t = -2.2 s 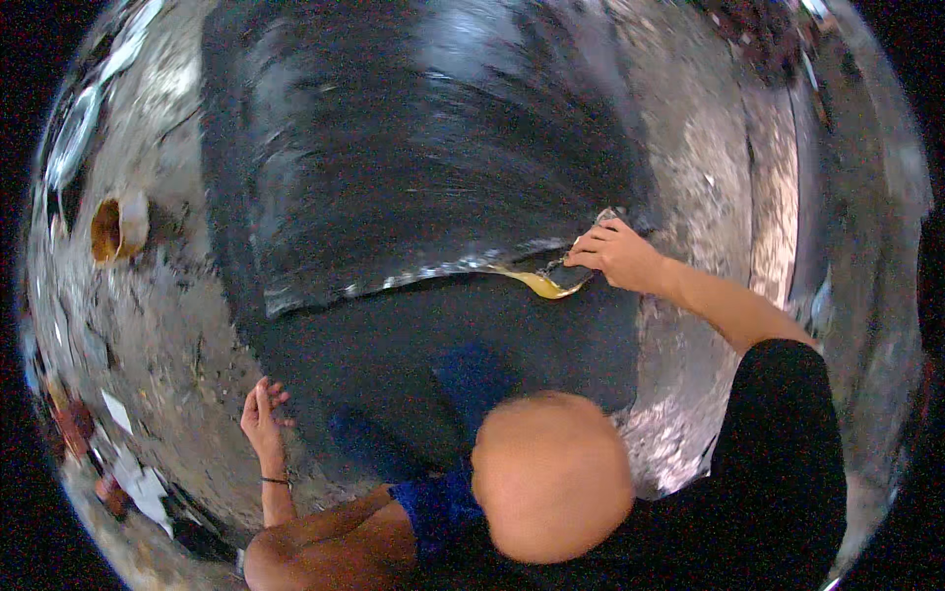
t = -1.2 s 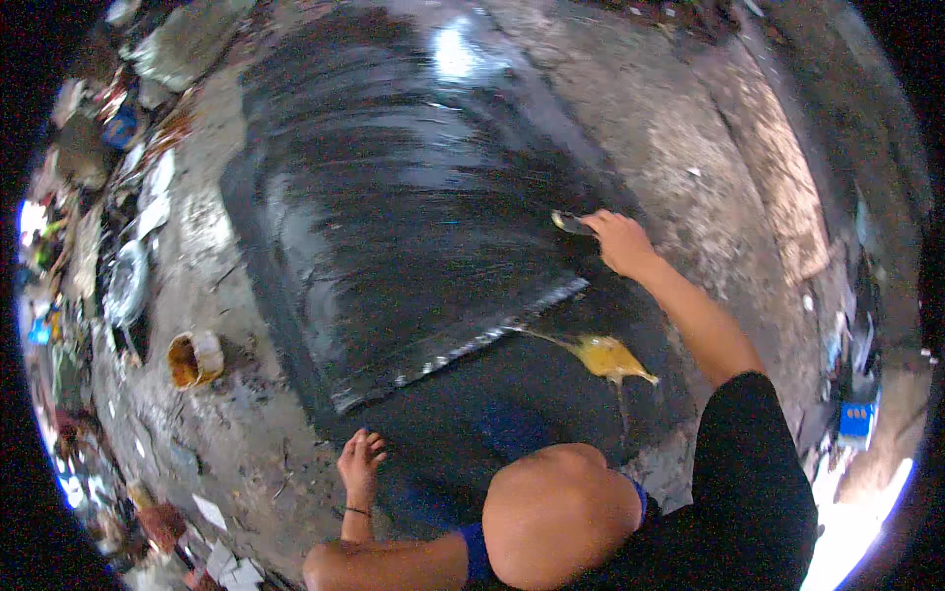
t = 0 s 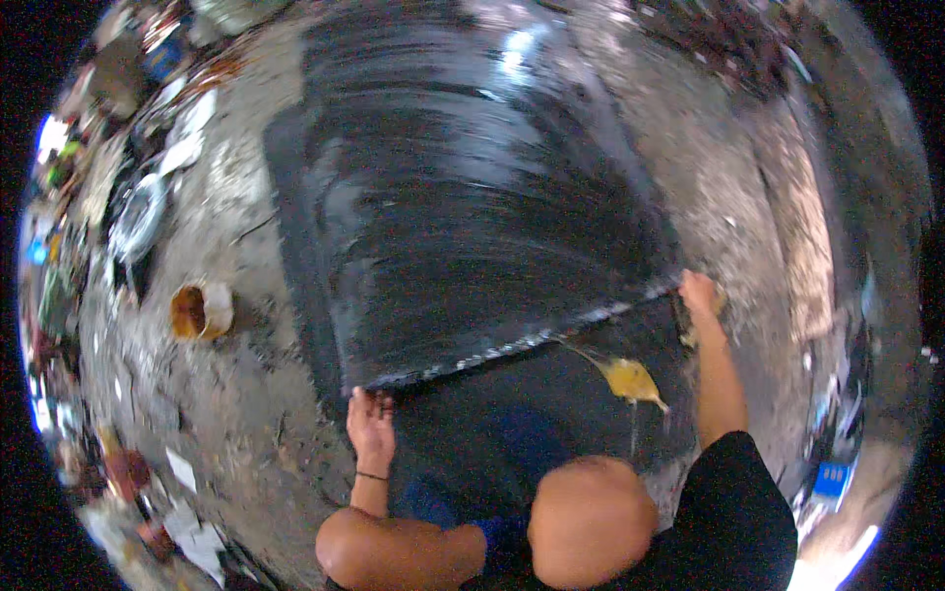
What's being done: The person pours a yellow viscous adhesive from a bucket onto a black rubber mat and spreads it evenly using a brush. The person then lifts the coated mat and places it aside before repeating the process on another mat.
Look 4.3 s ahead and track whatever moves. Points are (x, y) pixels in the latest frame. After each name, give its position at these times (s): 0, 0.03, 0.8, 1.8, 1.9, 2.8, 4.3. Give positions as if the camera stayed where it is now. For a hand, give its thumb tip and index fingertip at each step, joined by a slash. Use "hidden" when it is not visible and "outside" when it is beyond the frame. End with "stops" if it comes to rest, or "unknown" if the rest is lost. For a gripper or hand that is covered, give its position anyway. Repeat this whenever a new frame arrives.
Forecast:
glossy black rubber mat: (465, 170) (453, 184) outside hidden hidden hidden hidden
left hand: (354, 392)/(363, 390) (353, 391)/(361, 390) (131, 122)/(132, 134) unknown
right hand: (686, 272)/(690, 276) (683, 269)/(685, 275) (748, 22)/(750, 35) unknown

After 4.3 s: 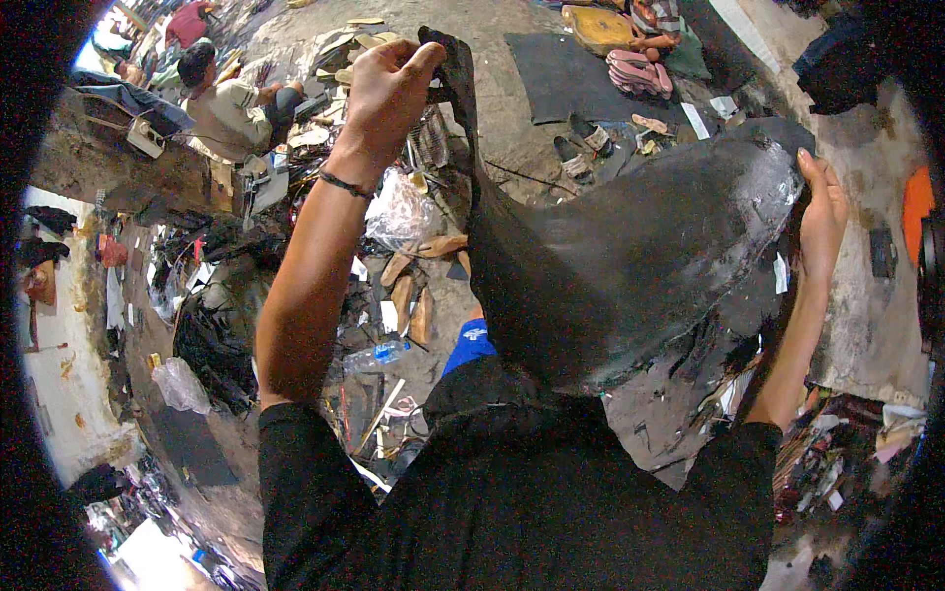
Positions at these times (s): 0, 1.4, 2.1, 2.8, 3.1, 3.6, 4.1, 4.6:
glossy black rubber mat: (598, 281) (514, 255) (565, 298) (530, 334) (521, 327) (518, 319) stops
left hand: (436, 45)/(440, 64) (427, 12)/(408, 37) (497, 355)/(496, 364) (495, 451)/(491, 459) (486, 446)/(483, 446) (423, 499)/(416, 496) (347, 518)/(340, 513) (286, 525)/(280, 513)
right hand: (806, 155)/(792, 149) (743, 58)/(737, 69) (680, 291)/(682, 296) (626, 394)/(627, 400) (607, 390)/(608, 392) (591, 453)/(589, 455) (535, 425)/(538, 422) (301, 496)/(301, 483)

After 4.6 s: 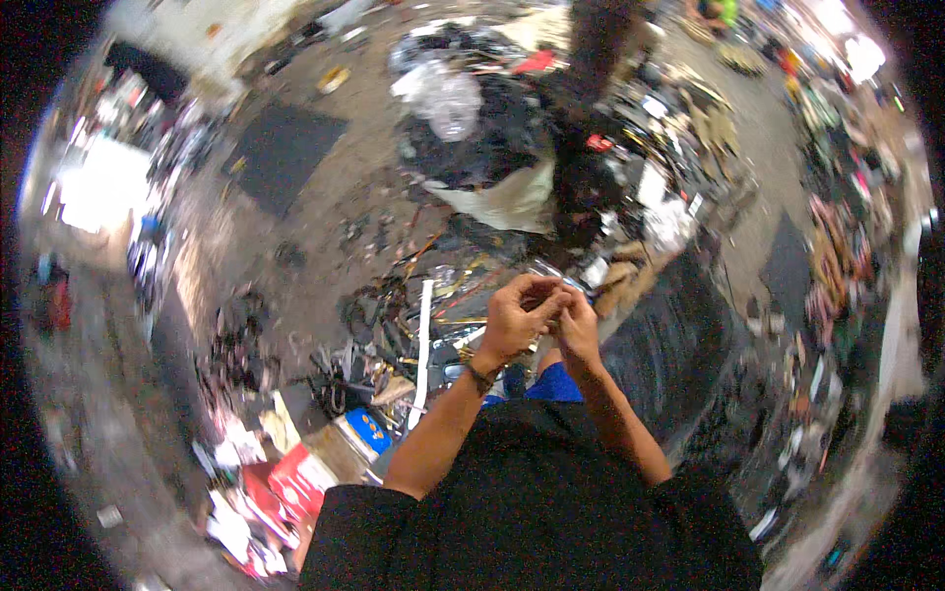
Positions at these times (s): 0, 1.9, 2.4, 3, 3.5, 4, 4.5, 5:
flat black glue spreader brush: hidden (220, 196) (220, 196) (220, 196) (222, 194) (219, 164) (245, 163) (287, 123)
left hand: (561, 295)/(558, 281) (256, 221)/(267, 226) (208, 190)/(213, 193) (224, 188)/(224, 191) (224, 200)/(223, 203) (209, 190)/(209, 193) (224, 199)/(224, 204) (228, 199)/(225, 198)
right hand: (557, 293)/(552, 285) (334, 90)/(340, 90) (298, 97)/(304, 99) (255, 121)/(258, 122) (234, 156)/(234, 156) (225, 165)/(223, 164) (252, 162)/(249, 167) (296, 117)/(289, 121)

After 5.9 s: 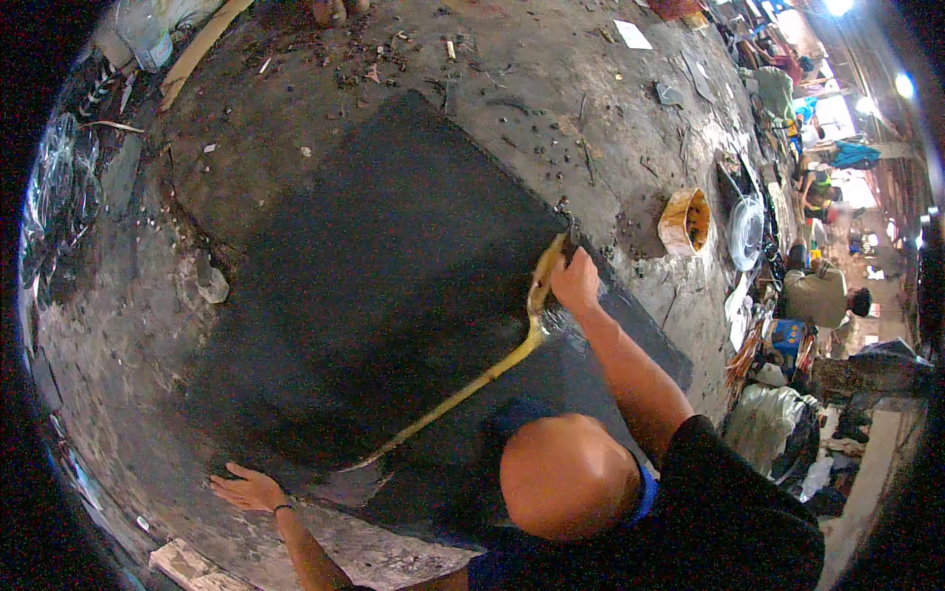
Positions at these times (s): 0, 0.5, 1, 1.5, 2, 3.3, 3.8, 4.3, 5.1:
flat black glue spreader brush: (555, 266) (453, 158) (414, 101) (296, 215) (209, 379) (581, 290) (589, 318) (477, 195) (546, 330)
right hand: (555, 256)/(567, 258) (454, 142)/(471, 148) (418, 99)/(430, 90) (311, 216)/(320, 198) (224, 370)/(221, 347) (598, 292)/(567, 286) (598, 311)/(605, 310) (481, 173)/(495, 183) (576, 335)/(548, 326)

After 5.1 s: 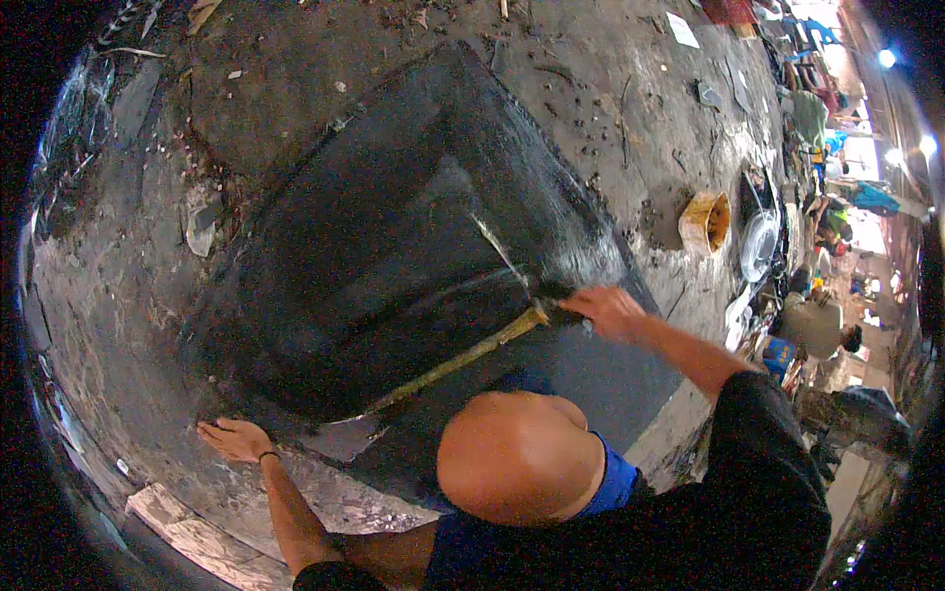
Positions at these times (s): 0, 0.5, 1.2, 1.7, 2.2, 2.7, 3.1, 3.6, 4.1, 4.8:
flat black glue spreader brush: (561, 304) (492, 214) (360, 151) (206, 339) (388, 234) (535, 299) (435, 245) (231, 371) (278, 385) (550, 304)
left hand: (217, 419)/(199, 420) (220, 420)/(201, 422) (228, 417)/(206, 418) (227, 411)/(206, 415) (226, 413)/(205, 416) (218, 453)/(212, 448) (324, 506)/(328, 504) (407, 475)/(383, 477) (408, 473)/(385, 477) (397, 476)/(374, 478)
right hand: (588, 314)/(563, 300) (487, 203)/(505, 212) (350, 153)/(373, 135) (216, 343)/(210, 328) (418, 209)/(378, 232) (554, 294)/(533, 275) (435, 251)/(449, 237) (244, 370)/(234, 356) (286, 357)/(273, 382) (580, 311)/(550, 310)

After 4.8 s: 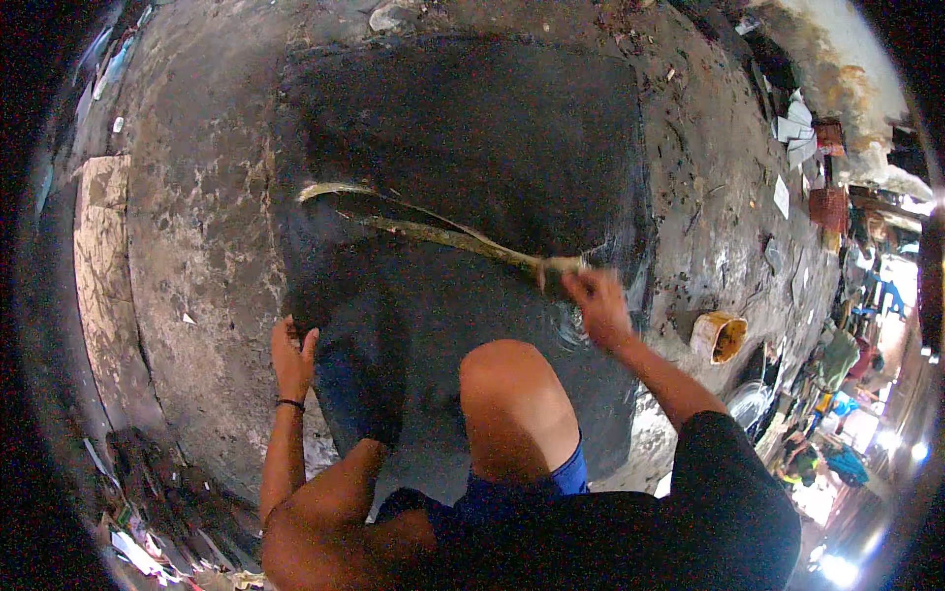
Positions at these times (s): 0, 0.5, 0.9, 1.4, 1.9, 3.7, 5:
flat black glue spreader brush: (565, 281) (516, 254) (327, 173) (295, 242) (540, 284) (318, 378) (607, 425)
left hand: (311, 337)/(290, 321) (319, 341)/(298, 329) (326, 361)/(320, 356) (337, 391)/(315, 382) (332, 397)/(318, 387) (354, 435)/(348, 429) (303, 402)/(303, 371)
right hand: (584, 307)/(563, 283) (516, 249)/(533, 246) (337, 184)/(337, 168) (318, 245)/(287, 252) (564, 288)/(527, 292) (340, 364)/(314, 363) (607, 444)/(606, 426)

